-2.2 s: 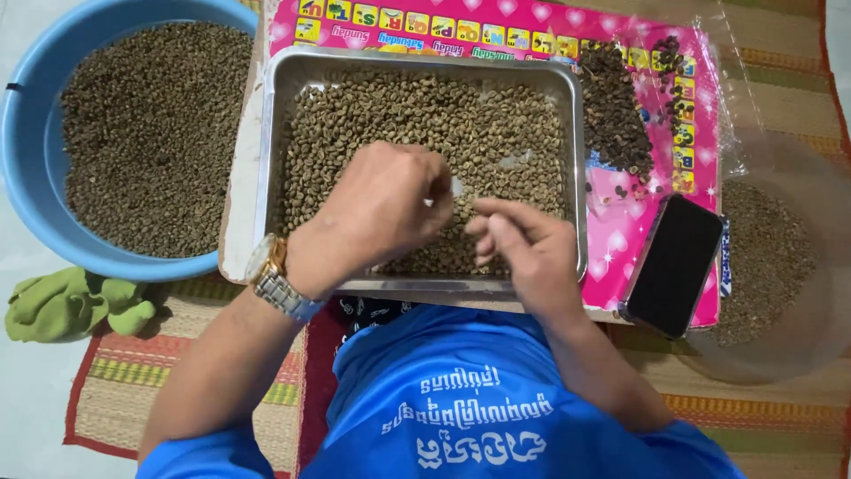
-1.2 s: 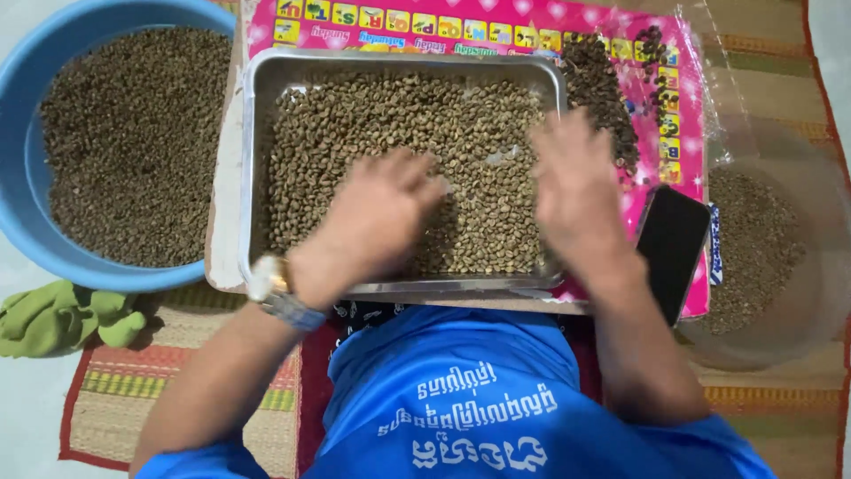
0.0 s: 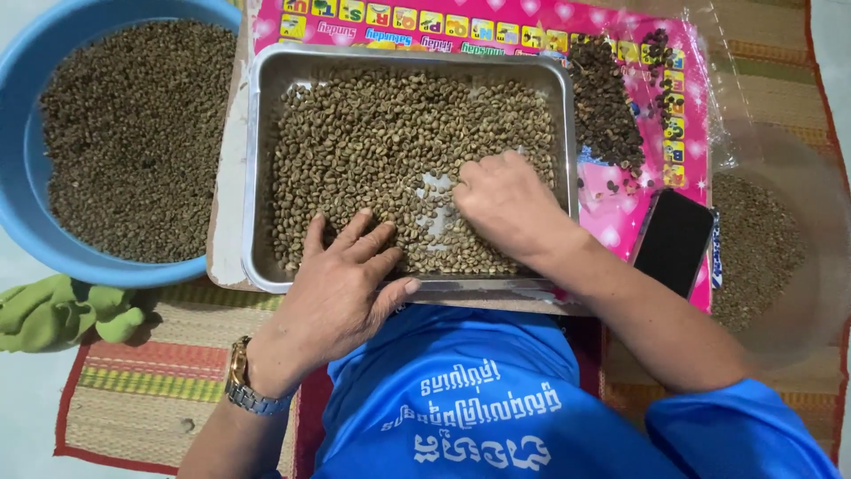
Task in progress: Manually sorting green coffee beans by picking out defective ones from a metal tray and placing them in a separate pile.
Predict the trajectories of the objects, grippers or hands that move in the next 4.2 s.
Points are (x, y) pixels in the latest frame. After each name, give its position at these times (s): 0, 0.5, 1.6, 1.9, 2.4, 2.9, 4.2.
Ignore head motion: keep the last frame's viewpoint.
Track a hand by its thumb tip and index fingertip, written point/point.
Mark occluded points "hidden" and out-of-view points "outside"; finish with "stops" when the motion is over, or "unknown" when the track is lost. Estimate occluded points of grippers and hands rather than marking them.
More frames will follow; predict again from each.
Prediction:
left hand: (416, 284)/(395, 262) (411, 191)/(410, 199) (424, 170)/(417, 184) (465, 178)/(468, 165) (397, 203)/(399, 205) (422, 220)/(427, 228) (315, 185)/(347, 180)
right hand: (470, 195)/(473, 196) (454, 186)/(461, 193) (550, 143)/(504, 160) (520, 144)/(479, 161) (536, 157)/(510, 188) (523, 174)/(499, 209) (577, 153)/(514, 157)

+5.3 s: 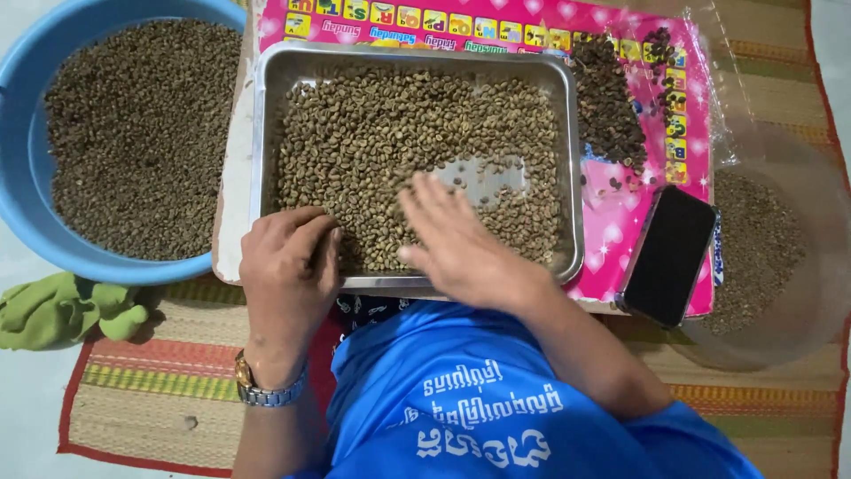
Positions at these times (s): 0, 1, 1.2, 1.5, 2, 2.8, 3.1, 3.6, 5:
left hand: (334, 226)/(334, 220) (323, 234)/(332, 232) (324, 237)/(324, 226) (329, 238)/(327, 226) (395, 253)/(402, 250) (404, 225)/(408, 218) (361, 217)/(363, 217) (516, 261)/(527, 261) (452, 248)/(460, 255)
right hand: (402, 246)/(409, 186) (447, 195)/(435, 147) (469, 130)/(481, 84) (407, 219)/(407, 162) (448, 347)/(442, 307) (540, 337)/(546, 342) (535, 341)/(548, 355) (480, 314)/(498, 321) (505, 287)/(515, 298)

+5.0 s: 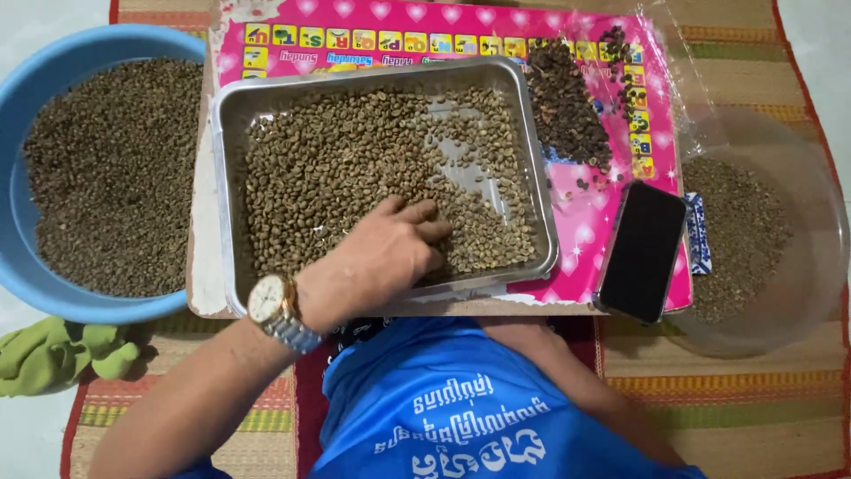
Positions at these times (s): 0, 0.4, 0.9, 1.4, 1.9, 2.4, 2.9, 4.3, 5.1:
left hand: (422, 259)/(432, 265) (355, 195)/(362, 169) (407, 256)/(388, 201) (484, 273)/(467, 216) (404, 196)/(364, 140) (394, 282)/(359, 235) (381, 270)/(336, 228) (355, 192)/(345, 196) (347, 255)/(356, 247)
right hand: (494, 293)/(506, 302) (491, 295)/(502, 303) (489, 293)/(501, 300) (486, 293)/(497, 299) (483, 295)/(494, 299) (475, 304)/(489, 308) (472, 330)/(488, 332) (507, 204)/(502, 191) (445, 202)/(435, 197)

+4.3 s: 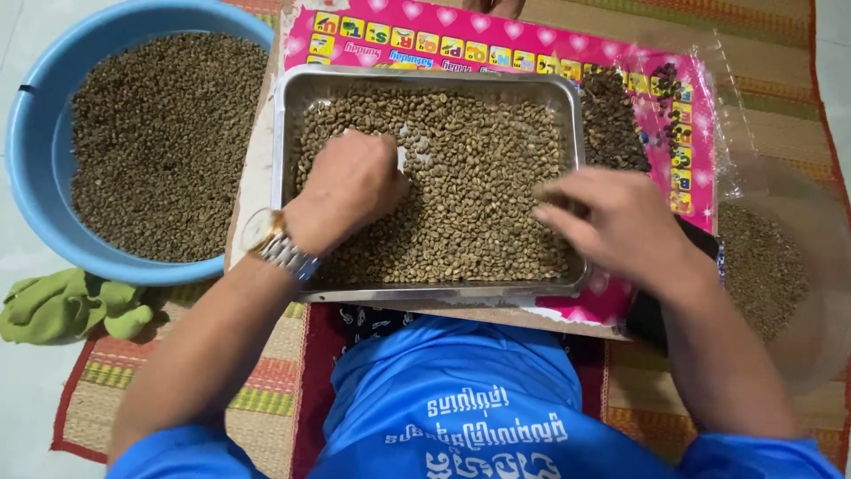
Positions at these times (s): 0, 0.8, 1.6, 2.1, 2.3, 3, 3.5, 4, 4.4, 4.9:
metal tray of green coffee beans: (429, 184) (429, 184) (429, 184) (429, 184) (438, 173) (433, 179) (406, 182) (415, 180) stops
left hand: (390, 175)/(378, 178) (378, 236)/(388, 228) (315, 206)/(323, 198) (389, 224)/(393, 215) (406, 212)/(415, 206) (289, 195)/(296, 196) (270, 230)/(269, 217) (420, 208)/(427, 203) (482, 213)/(493, 211) (510, 220)/(513, 212)
right hand: (543, 208)/(540, 194) (481, 197)/(470, 191) (484, 187)/(462, 176) (476, 259)/(488, 250) (464, 273)/(472, 258) (582, 195)/(591, 197) (593, 219)/(610, 219) (547, 213)/(543, 190) (504, 213)/(486, 209) (518, 213)/(513, 201)

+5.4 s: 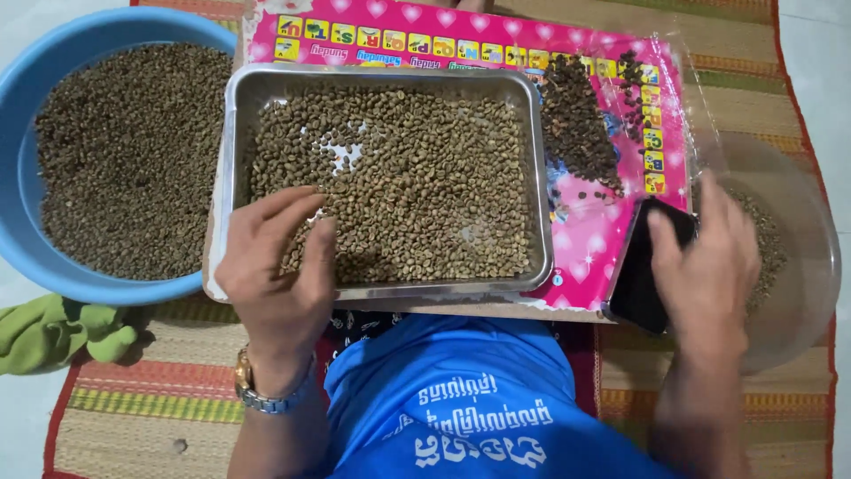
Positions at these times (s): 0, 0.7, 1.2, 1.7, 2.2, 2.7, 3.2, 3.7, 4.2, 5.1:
black smartphone: (649, 266) (672, 296) (655, 366) (569, 349) (573, 351) (573, 351) (573, 351) hidden hidden hidden
left hand: (336, 215)/(322, 198) (273, 223)/(246, 202) (230, 210)/(163, 175) (231, 202)/(126, 169) (217, 207)/(140, 175) (246, 227)/(225, 208) (235, 241)/(224, 225) (243, 244)/(231, 225) (241, 216)/(200, 176) (352, 241)/(342, 192)
right hand: (651, 222)/(700, 177) (646, 319)/(734, 267) (645, 375)/(694, 334) (553, 383)/(574, 365) (575, 372)/(593, 359) (570, 266)/(570, 253) (519, 254)/(530, 246) (534, 264)/(546, 252) (525, 265)/(535, 253) (522, 263)/(521, 240)

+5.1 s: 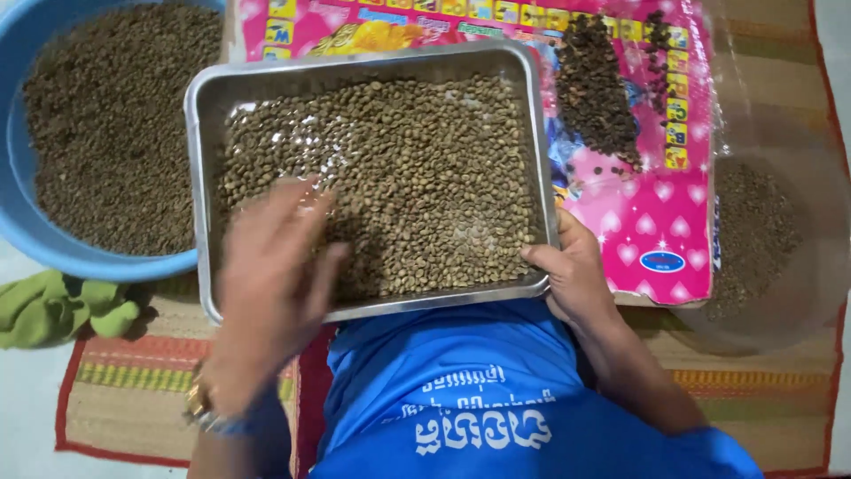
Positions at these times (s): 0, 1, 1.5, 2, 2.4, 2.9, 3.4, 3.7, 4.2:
metal tray of green coffee beans: (372, 181) outside (821, 250) (709, 167) (534, 121) (205, 220) (237, 215) (241, 209) (299, 181)
clear plastic sheet with dark beans: (620, 93) (620, 93) (620, 93) (620, 93) (569, 86) (512, 78) (529, 66) stops
left hand: (340, 247)/(325, 194) (130, 250)/(102, 219) (120, 239)/(86, 203) (264, 201)/(212, 153) (241, 196)/(283, 133) (111, 389)/(94, 350) (89, 344)/(95, 342) (79, 319)/(96, 303) (101, 266)/(123, 256)
right hand: (529, 254)/(529, 229) outside (822, 379)/(828, 366) (814, 317)/(797, 272) (706, 262)/(718, 199) (518, 198)/(524, 162) (618, 159)/(614, 136) (795, 220)/(813, 208) (687, 252)/(688, 267)

